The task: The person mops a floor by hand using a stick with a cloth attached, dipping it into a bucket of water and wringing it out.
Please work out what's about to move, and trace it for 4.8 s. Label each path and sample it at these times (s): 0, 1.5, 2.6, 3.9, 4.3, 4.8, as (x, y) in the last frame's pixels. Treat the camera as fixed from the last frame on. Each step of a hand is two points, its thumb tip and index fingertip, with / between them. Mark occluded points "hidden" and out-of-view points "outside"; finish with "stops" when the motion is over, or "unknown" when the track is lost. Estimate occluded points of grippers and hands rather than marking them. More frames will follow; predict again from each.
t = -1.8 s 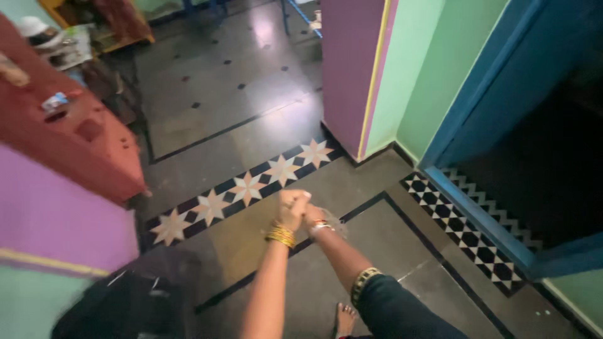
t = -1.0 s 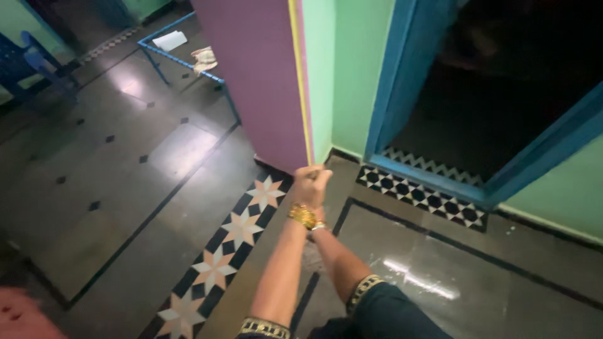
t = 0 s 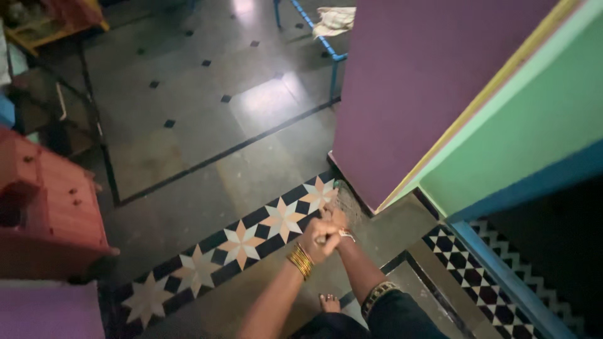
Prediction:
wooden-handled string mop: (334, 217) outside (373, 305) outside outside outside
left hand: (338, 234)/(333, 238) outside outside outside outside outside
right hand: (319, 211)/(322, 206) outside (351, 307)/(351, 307) outside outside/(351, 336) outside

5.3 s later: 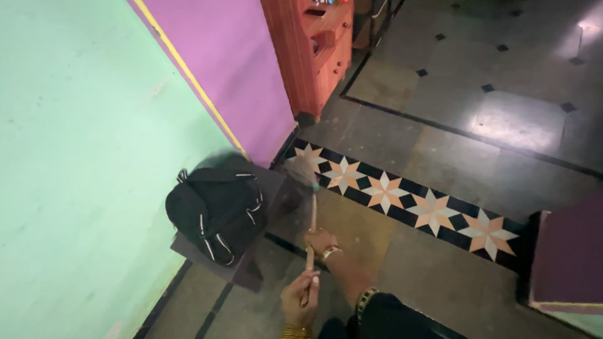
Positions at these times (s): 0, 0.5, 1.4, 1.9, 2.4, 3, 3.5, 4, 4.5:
wooden-handled string mop: (314, 221) (386, 269) (327, 304) (265, 315) outside outside outside outside outside
left hand: (314, 276)/(314, 273) (337, 324)/(340, 319) outside outside outside outside outside outside outside
right hand: (308, 246)/(308, 240) (357, 282)/(362, 276) (325, 308)/(324, 304) (252, 323)/(256, 315) outside outside outside outside outside

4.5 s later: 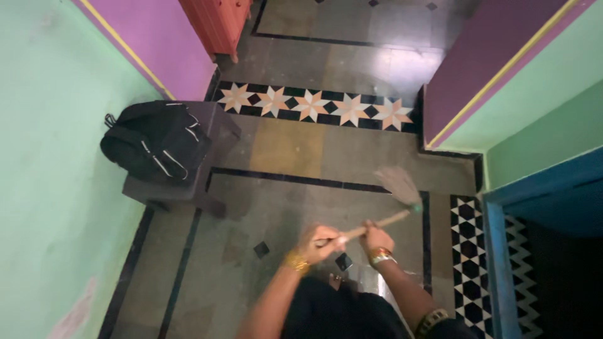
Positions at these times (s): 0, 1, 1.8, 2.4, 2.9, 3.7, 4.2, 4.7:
wooden-handled string mop: (382, 223) (234, 296) (351, 247) (451, 298) outside (257, 284) (263, 310) outside
left hand: (343, 242)/(342, 247) outside (314, 308)/(318, 301) (400, 296)/(398, 297) (385, 337)/(378, 338) outside outside outside
right hand: (362, 235)/(364, 224) (245, 314)/(240, 295) (337, 255)/(336, 249) (418, 290)/(429, 283) (407, 320)/(412, 313) (254, 288)/(258, 284) (255, 312)/(256, 303) outside/(400, 335)

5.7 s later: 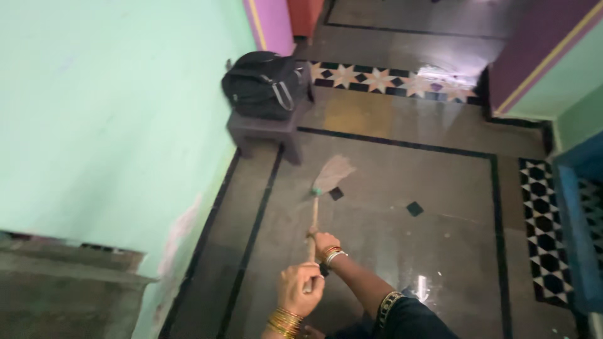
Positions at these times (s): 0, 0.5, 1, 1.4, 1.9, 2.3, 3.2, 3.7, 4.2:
wooden-handled string mop: (314, 224) (267, 209) (250, 157) (194, 196) (212, 183) (194, 207) (222, 218) (278, 215) (202, 305)
left hand: (321, 274)/(318, 275) (278, 249)/(277, 247) (251, 191)/(249, 192) (194, 208)/(191, 210) (210, 214)/(208, 216) (185, 247)/(180, 247) (217, 267)/(217, 265) (273, 270)/(268, 277) outside
right hand: (310, 243)/(309, 236) (272, 226)/(273, 222) (262, 178)/(255, 172) (202, 220)/(207, 220) (224, 201)/(228, 200) (207, 230)/(209, 225) (229, 240)/(228, 236) (281, 235)/(280, 233) (215, 328)/(216, 320)

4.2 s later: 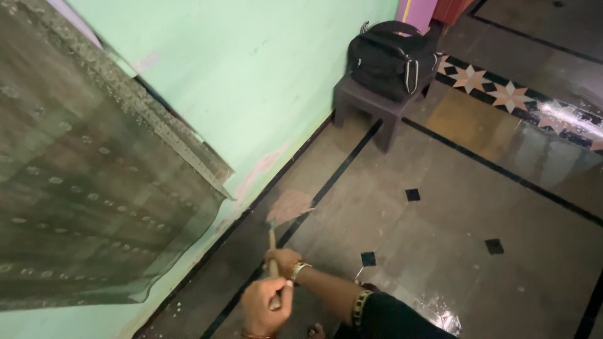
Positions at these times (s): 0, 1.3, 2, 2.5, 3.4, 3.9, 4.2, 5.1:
wooden-handled string mop: (272, 245) (402, 240) (290, 268) (447, 287) outside (324, 295) (299, 309) outside
left hand: (291, 282)/(284, 291) (374, 287)/(367, 289) (233, 295)/(239, 300) (428, 325)/(425, 327) outside outside outside outside
right hand: (268, 270)/(270, 264) (388, 244)/(382, 243) (275, 275)/(275, 268) (421, 283)/(419, 277) outside (307, 302)/(309, 291) (282, 317)/(285, 306) outside

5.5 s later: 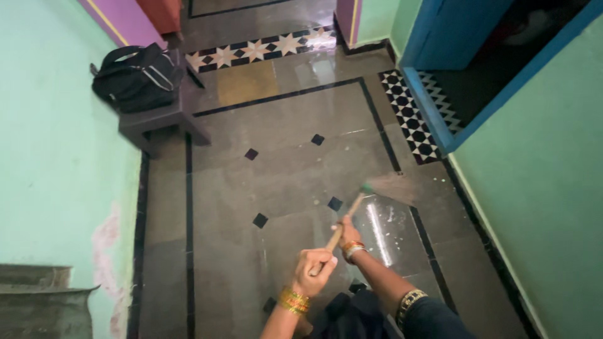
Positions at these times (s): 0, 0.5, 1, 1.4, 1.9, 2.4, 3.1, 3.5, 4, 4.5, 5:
wooden-handled string mop: (348, 217) (216, 285) (284, 249) (408, 223) (400, 170) (434, 208) (459, 227) (391, 197) (428, 273) (397, 230) (347, 223)
left hand: (336, 257)/(330, 263) (225, 322)/(222, 326) (246, 308)/(250, 311) (381, 258)/(379, 257) (389, 220)/(382, 222) (388, 226)/(386, 232) (426, 252)/(413, 251) (384, 239)/(375, 242) (395, 280)/(382, 276) (374, 272)/(361, 272) (335, 262)/(329, 272)
right hand: (335, 226)/(337, 220) (219, 311)/(219, 296) (278, 265)/(276, 258) (387, 235)/(390, 228) (378, 187)/(379, 182) (405, 223)/(408, 215) (440, 224)/(429, 223) (375, 207)/(375, 201) (406, 272)/(410, 265) (390, 222)/(380, 223) (335, 228)/(336, 223)

